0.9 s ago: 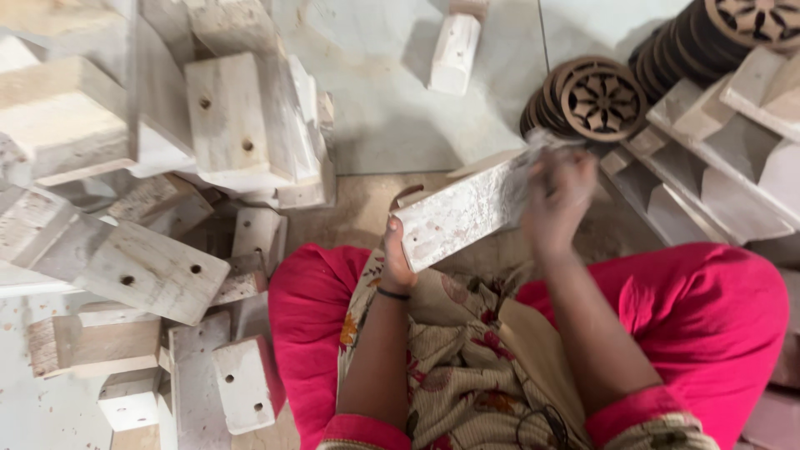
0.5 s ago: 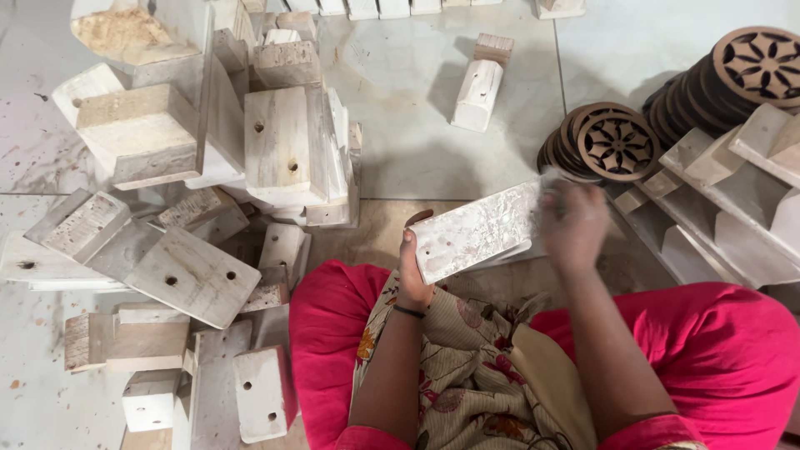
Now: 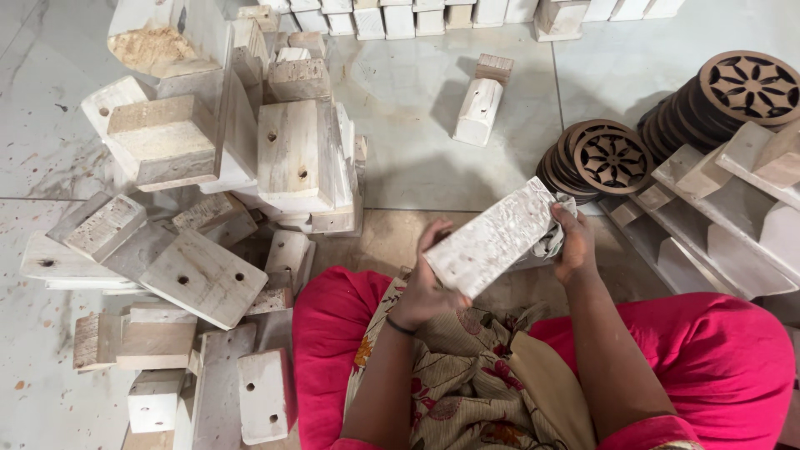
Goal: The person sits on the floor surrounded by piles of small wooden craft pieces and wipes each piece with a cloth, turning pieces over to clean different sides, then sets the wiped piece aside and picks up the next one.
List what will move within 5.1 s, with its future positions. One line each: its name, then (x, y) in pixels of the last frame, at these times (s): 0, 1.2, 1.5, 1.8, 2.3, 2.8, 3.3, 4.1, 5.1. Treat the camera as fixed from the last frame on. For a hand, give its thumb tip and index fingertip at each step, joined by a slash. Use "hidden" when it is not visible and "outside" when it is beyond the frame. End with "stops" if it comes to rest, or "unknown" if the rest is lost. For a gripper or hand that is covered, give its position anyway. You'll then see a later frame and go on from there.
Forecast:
whitewashed wooden bracket with two blocks: (491, 239) (427, 231) (421, 226) (437, 203) (465, 211) (494, 254) stops
grey wiping cloth: (556, 225) (511, 254) (515, 252) (513, 250) (582, 217) (522, 237) (470, 247) (460, 246) (583, 225)
left hand: (468, 299)/(440, 220) (399, 247)/(397, 250) (401, 251)/(412, 251) (404, 257)/(418, 250) (417, 261)/(438, 257) (454, 264)/(456, 254) (445, 260)/(438, 231) (424, 249)/(436, 232) (443, 250)/(444, 245)
right hand: (553, 200)/(550, 194) (494, 236)/(515, 223) (493, 235)/(508, 227) (491, 229)/(496, 222) (572, 206)/(582, 197) (510, 247)/(530, 225) (472, 261)/(466, 238) (462, 296)/(442, 273) (576, 224)/(583, 218)

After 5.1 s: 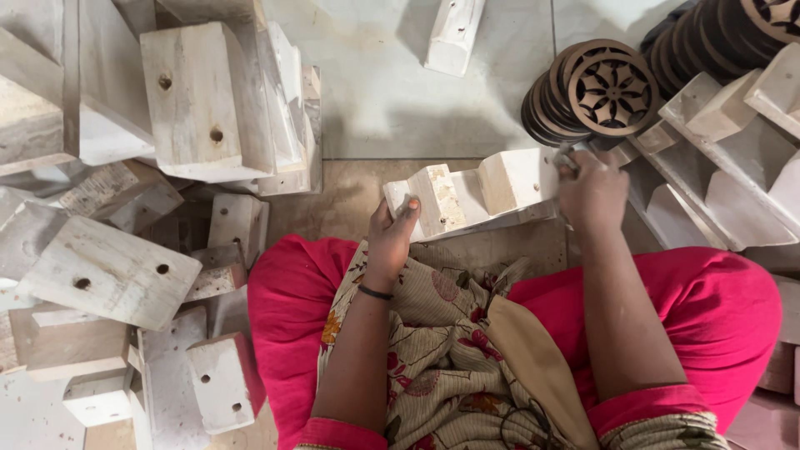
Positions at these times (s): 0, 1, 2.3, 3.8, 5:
whitewashed wooden bracket with two blocks: (472, 194) (469, 195) (468, 190) (474, 188) (472, 177)
grey wiping cloth: (569, 162) (506, 170) (553, 157) (481, 184) (484, 179)
right hand: (561, 162)/(569, 154) (506, 181)/(501, 166) (543, 146)/(553, 135) (472, 204)/(477, 184) (464, 228)/(457, 197)

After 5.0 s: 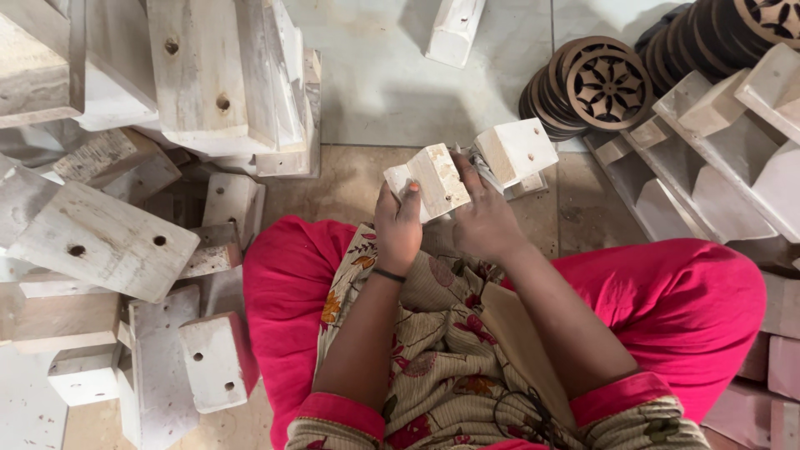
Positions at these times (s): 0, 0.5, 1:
grey wiping cloth: (480, 171) (487, 185) (492, 198)
right hand: (459, 219)/(453, 189) (468, 222)/(473, 211) (489, 241)/(475, 209)

